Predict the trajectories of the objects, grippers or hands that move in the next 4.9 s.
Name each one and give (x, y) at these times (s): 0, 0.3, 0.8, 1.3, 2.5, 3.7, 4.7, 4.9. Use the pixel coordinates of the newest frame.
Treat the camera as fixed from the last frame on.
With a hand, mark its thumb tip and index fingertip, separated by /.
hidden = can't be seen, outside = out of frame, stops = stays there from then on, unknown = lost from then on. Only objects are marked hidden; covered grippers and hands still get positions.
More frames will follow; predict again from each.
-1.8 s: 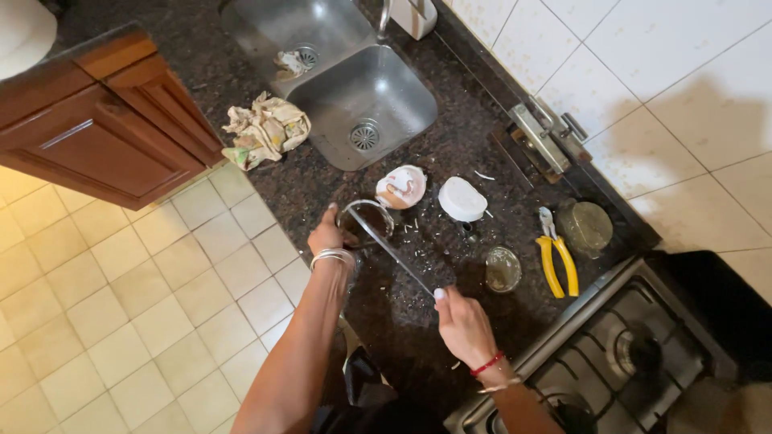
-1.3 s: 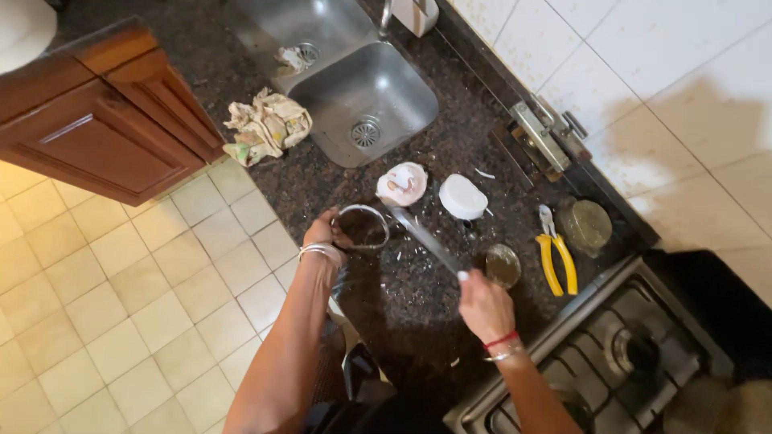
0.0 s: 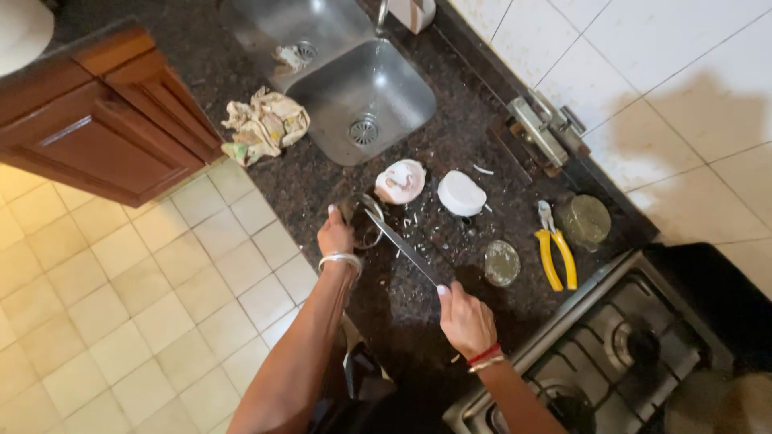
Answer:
large kitchen knife: (414, 258) (420, 269) (423, 272) (436, 260) (437, 248) (412, 255) (402, 250) (426, 227)
clear round glass piece: (361, 222) (365, 227) (363, 221) (389, 224) (383, 239) (371, 263) (381, 254) (389, 236)
left hand: (332, 209)/(352, 228) (336, 214)/(351, 231) (347, 208)/(355, 219) (382, 214)/(385, 230) (372, 220)/(370, 239) (368, 226)/(387, 241) (361, 228)/(381, 228) (361, 219)/(377, 208)
right hand: (440, 295)/(448, 300) (446, 291)/(456, 294) (450, 301)/(460, 305) (435, 284)/(451, 282) (446, 271)/(438, 289) (439, 272)/(448, 270) (433, 274)/(438, 286) (421, 259)/(419, 269)

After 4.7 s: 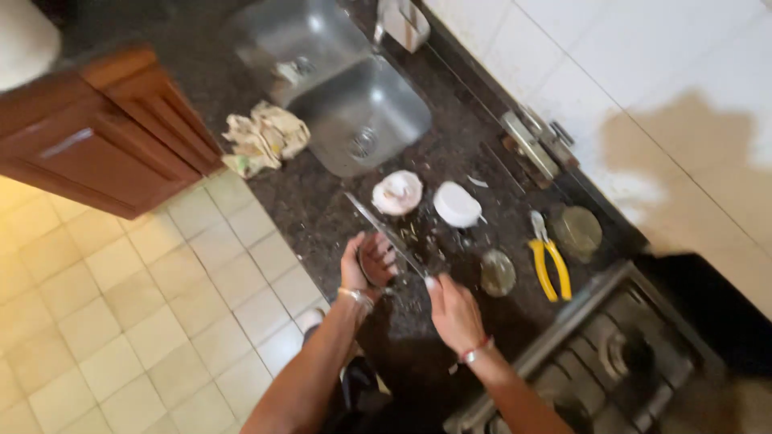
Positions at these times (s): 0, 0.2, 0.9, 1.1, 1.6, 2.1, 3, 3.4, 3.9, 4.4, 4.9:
large kitchen knife: (402, 250) (424, 226) (397, 225) (403, 244) (401, 242) (430, 273) (438, 255) stops
clear round glass piece: (378, 259) (385, 241) (381, 257) (380, 258) (377, 260) (354, 250) (411, 261) (443, 267) (583, 208) (587, 221) (587, 221)
pinkish-white round mold: (397, 193) (397, 193) (397, 193) (397, 193) (397, 193) (397, 193) (397, 193) (397, 193) (397, 193) (401, 187) (405, 223)
left hand: (358, 233)/(378, 233) (358, 224)/(374, 213) (358, 239)/(384, 231) (355, 237)/(378, 235) (359, 240)/(377, 242) (333, 233)/(351, 229) (398, 237)/(407, 233) (429, 248)/(444, 252) (402, 253)/(390, 257) (417, 204)/(397, 162) (417, 246)/(399, 203)
right hand: (429, 278)/(434, 289) (418, 262)/(416, 273) (430, 262)/(432, 268) (426, 279)/(434, 279) (426, 282)/(436, 284) (446, 309)/(451, 311) (452, 266)/(465, 234) (435, 292)/(460, 241) (563, 223)/(611, 209) (485, 276)/(487, 256) (428, 234)/(426, 231)

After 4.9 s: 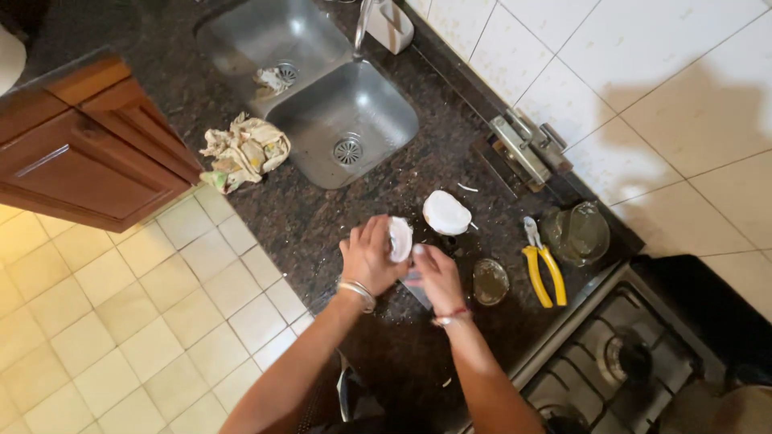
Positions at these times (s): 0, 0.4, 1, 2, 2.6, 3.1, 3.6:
pinkish-white round mold: (393, 240) (375, 266) (378, 263) (384, 260) (381, 267) hidden hidden
left hand: (406, 263)/(387, 219) (390, 279)/(356, 252) (395, 292)/(360, 249) (396, 291)/(378, 232) (384, 279)/(382, 246) unknown
right hand: (418, 250)/(416, 245) (394, 275)/(390, 267) (396, 261)/(394, 251) (389, 251)/(384, 247) (414, 189)/(418, 205) outside outside

